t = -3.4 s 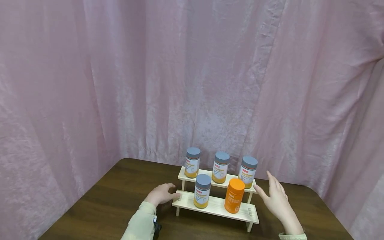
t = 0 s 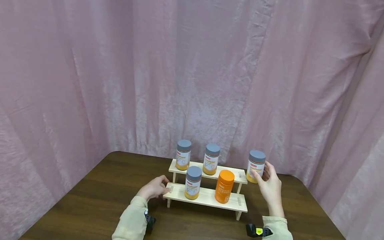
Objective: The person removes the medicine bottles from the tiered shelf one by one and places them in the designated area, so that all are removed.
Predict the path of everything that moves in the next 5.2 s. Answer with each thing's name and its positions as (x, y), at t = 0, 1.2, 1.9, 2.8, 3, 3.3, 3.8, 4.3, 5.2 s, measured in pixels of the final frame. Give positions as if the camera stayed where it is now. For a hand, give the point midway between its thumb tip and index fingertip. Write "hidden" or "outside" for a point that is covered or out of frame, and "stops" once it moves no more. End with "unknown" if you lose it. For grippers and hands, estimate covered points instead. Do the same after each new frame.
gray-capped white and yellow medicine bottle: (256, 167) (261, 180) (256, 187) (256, 189) stops
right hand: (256, 166) (262, 178) (255, 185) (256, 186) (257, 182) (257, 176) (245, 166) (235, 164) (220, 157)

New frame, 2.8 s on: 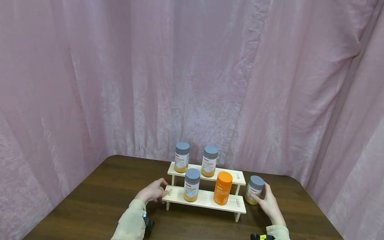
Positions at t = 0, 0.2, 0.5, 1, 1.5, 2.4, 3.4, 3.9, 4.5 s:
gray-capped white and yellow medicine bottle: (209, 161) (209, 161) (209, 161) (209, 161) (209, 161) (209, 161) (210, 161) (207, 161) (214, 153)
right hand: (254, 187) (255, 183) (255, 177) (243, 167) (233, 165) (218, 158) (210, 154) (206, 154) (214, 147)

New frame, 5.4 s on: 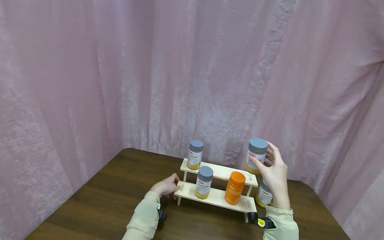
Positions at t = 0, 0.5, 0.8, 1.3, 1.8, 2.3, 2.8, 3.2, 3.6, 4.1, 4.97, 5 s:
gray-capped white and yellow medicine bottle: (256, 156) (270, 164) (275, 169) (288, 172) (296, 178) (293, 179) (293, 181) (291, 186) (290, 193) (286, 196) stops
right hand: (256, 150) (270, 156) (276, 161) (287, 164) (297, 171) (294, 174) (293, 177) (291, 180) (288, 187) (285, 190) (288, 190) (288, 189)

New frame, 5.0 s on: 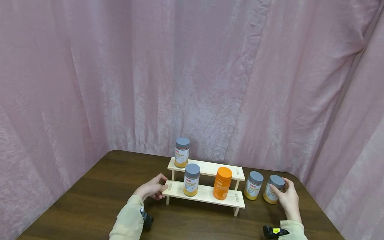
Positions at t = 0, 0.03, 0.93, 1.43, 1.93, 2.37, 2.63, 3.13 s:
right hand: (274, 182) (274, 181) (274, 180) (274, 178) (271, 166) (250, 159) (238, 159) (214, 151)

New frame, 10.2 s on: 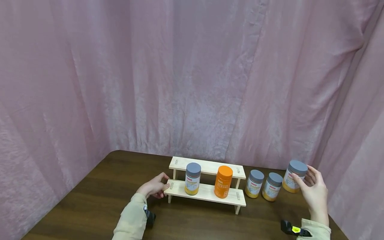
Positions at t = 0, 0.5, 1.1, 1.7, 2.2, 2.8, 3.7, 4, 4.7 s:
gray-capped white and yellow medicine bottle: (295, 176) (292, 183) (291, 190) stops
right hand: (297, 169) (294, 175) (292, 182) (295, 185) (296, 185) (302, 180) (287, 173) (281, 172) (264, 167)

